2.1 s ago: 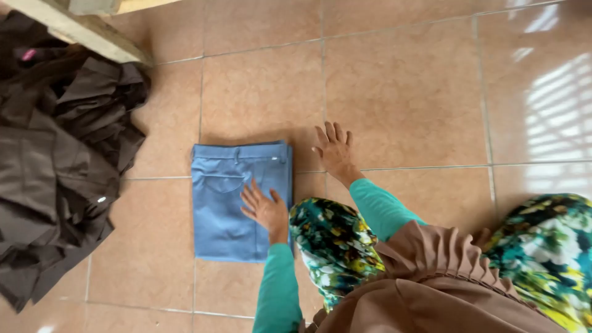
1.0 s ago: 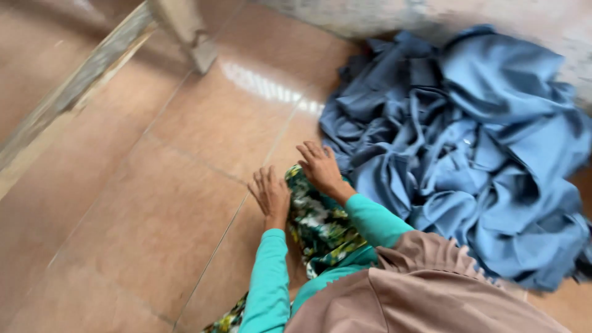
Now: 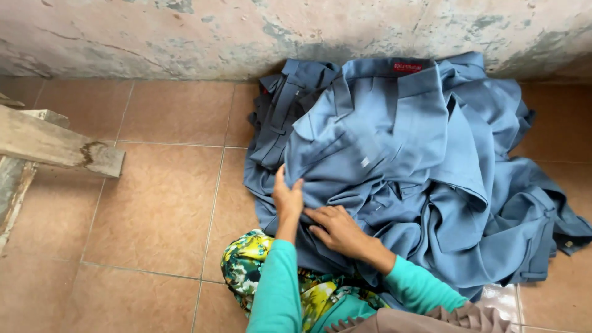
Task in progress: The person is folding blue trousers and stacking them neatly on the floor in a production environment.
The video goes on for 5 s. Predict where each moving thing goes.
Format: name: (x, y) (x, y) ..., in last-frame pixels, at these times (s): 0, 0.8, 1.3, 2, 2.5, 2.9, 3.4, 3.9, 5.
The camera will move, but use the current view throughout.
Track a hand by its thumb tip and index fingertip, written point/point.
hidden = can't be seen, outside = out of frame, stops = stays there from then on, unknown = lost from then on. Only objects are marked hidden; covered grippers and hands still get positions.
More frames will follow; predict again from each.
blue trousers: (393, 139) (377, 157) (267, 208) (263, 243) (205, 256) (171, 297) outside outside outside
left hand: (300, 180)/(284, 164) (283, 180)/(278, 178) (121, 258)/(113, 259) (131, 294)/(151, 293) outside outside outside outside outside
right hand: (311, 228)/(303, 213) (361, 107)/(342, 106) (130, 310)/(127, 283) (211, 296)/(205, 291) (194, 291)/(190, 291) outside (213, 316)/(188, 326) (233, 228)/(237, 207) (230, 244)/(228, 219)

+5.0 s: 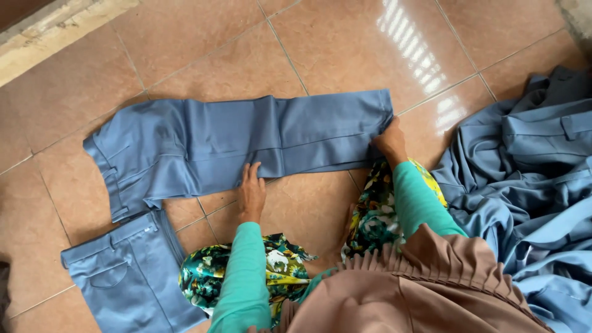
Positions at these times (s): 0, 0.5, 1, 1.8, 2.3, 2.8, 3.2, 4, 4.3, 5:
blue trousers: (245, 141) (268, 128) (276, 123) (276, 123) (293, 120) (293, 120) (281, 124) (234, 142) (242, 141) (229, 140)
left hand: (261, 180)/(259, 163) (285, 170)/(285, 165) (262, 154)/(260, 153) (273, 172)/(274, 156) (347, 133)/(342, 113) (327, 119)/(317, 97) (343, 148)/(331, 128) (233, 157)/(252, 164) (260, 165)/(249, 163) (260, 154)/(249, 138)
right hand: (371, 140)/(391, 121) (423, 100)/(437, 86) (424, 85)/(431, 81) (417, 104)/(436, 101) (351, 128)/(346, 110) (428, 83)/(447, 61) (429, 109)/(444, 106) (270, 157)/(273, 142) (315, 157)/(319, 138) (335, 135)/(343, 117)

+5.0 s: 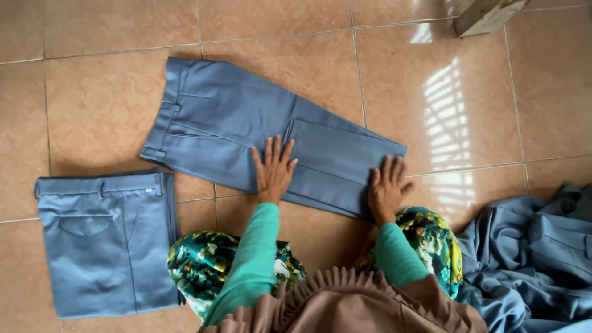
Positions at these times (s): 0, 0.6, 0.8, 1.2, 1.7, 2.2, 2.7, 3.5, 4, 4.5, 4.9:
blue trousers: (273, 134) (273, 134) (268, 152) (270, 158) (302, 173) (335, 174) (314, 172) (297, 170) stops
left hand: (296, 160)/(292, 140) (296, 160)/(293, 142) (291, 176)/(284, 158) (289, 180)/(280, 163) (321, 198)/(312, 184) (287, 180)/(290, 169) (270, 193)/(255, 186) (268, 191)/(255, 175) (266, 192)/(255, 176) (266, 192)/(254, 175) (254, 192)/(230, 183)
right hand: (374, 169)/(388, 155) (374, 170)/(384, 155) (370, 165)/(375, 147) (374, 175)/(399, 156) (410, 183)/(421, 157) (311, 185)/(325, 146) (344, 205)/(349, 181) (337, 179)/(349, 162) (332, 134)/(342, 117) (332, 197)/(337, 177) (332, 193)/(336, 173)

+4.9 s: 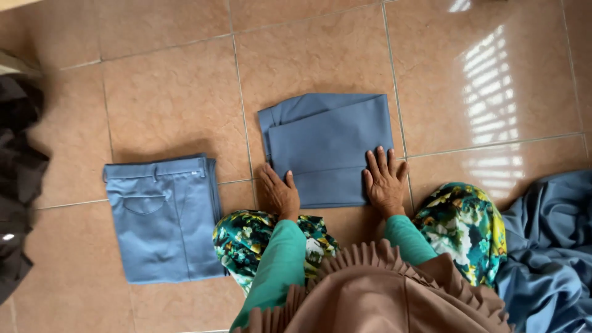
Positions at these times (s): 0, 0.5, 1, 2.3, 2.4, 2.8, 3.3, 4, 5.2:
blue trousers: (328, 150) (333, 155) (296, 180) (310, 178) (296, 184) (118, 233) (161, 224) (158, 223) (149, 232)
left hand: (288, 173)/(266, 165) (303, 181)/(277, 182) (278, 182)/(257, 171) (286, 210)/(279, 202) (259, 215)/(253, 201) (123, 288)/(105, 279) (174, 269)/(165, 275) (178, 269)/(154, 290) (262, 168)/(243, 155)
right hand: (364, 171)/(368, 152) (348, 215)/(360, 175) (348, 213)/(338, 195) (361, 138)/(361, 137) (347, 135)/(347, 134) (175, 153)/(174, 131) (203, 176)/(209, 154) (198, 168)/(201, 144) (287, 158)/(299, 133)

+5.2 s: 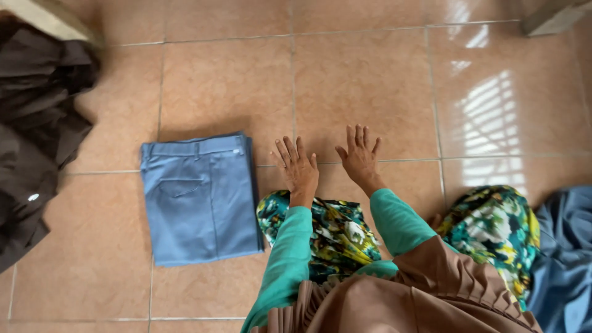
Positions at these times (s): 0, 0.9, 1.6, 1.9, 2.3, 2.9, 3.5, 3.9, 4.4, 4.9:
blue trousers: hidden outside outside outside outside outside outside (545, 216) (477, 149) (426, 160)
left hand: (313, 152)/(297, 139) (518, 220)/(532, 194) outside outside outside outside (591, 108)/outside (446, 64)/(452, 58) (289, 75)/(287, 71) (338, 155)/(336, 171)
right hand: (335, 147)/(349, 126) (539, 209)/(579, 205) outside outside outside outside outside (553, 210)/(564, 216) (452, 148)/(449, 152) (397, 174)/(394, 174)

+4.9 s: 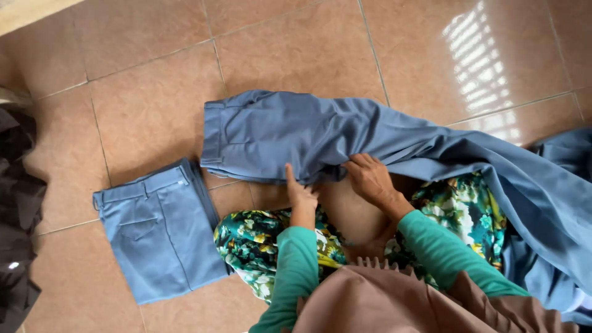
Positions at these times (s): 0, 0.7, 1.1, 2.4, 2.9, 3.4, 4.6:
blue trousers: (388, 139) (397, 142) (388, 127) (375, 124) (367, 126) (383, 136) (383, 135)
left hand: (287, 161)/(297, 172) (244, 169)/(224, 173) (199, 114)/(200, 104) (244, 165)/(235, 170) (221, 170)/(214, 165) (231, 152)/(210, 156) (181, 152)/(164, 162)
right hand: (350, 169)/(348, 170) (394, 171)/(388, 164) (432, 61)/(420, 47) (280, 116)/(266, 103) (273, 95)/(258, 78) (252, 174)/(239, 175) (401, 136)/(394, 137)

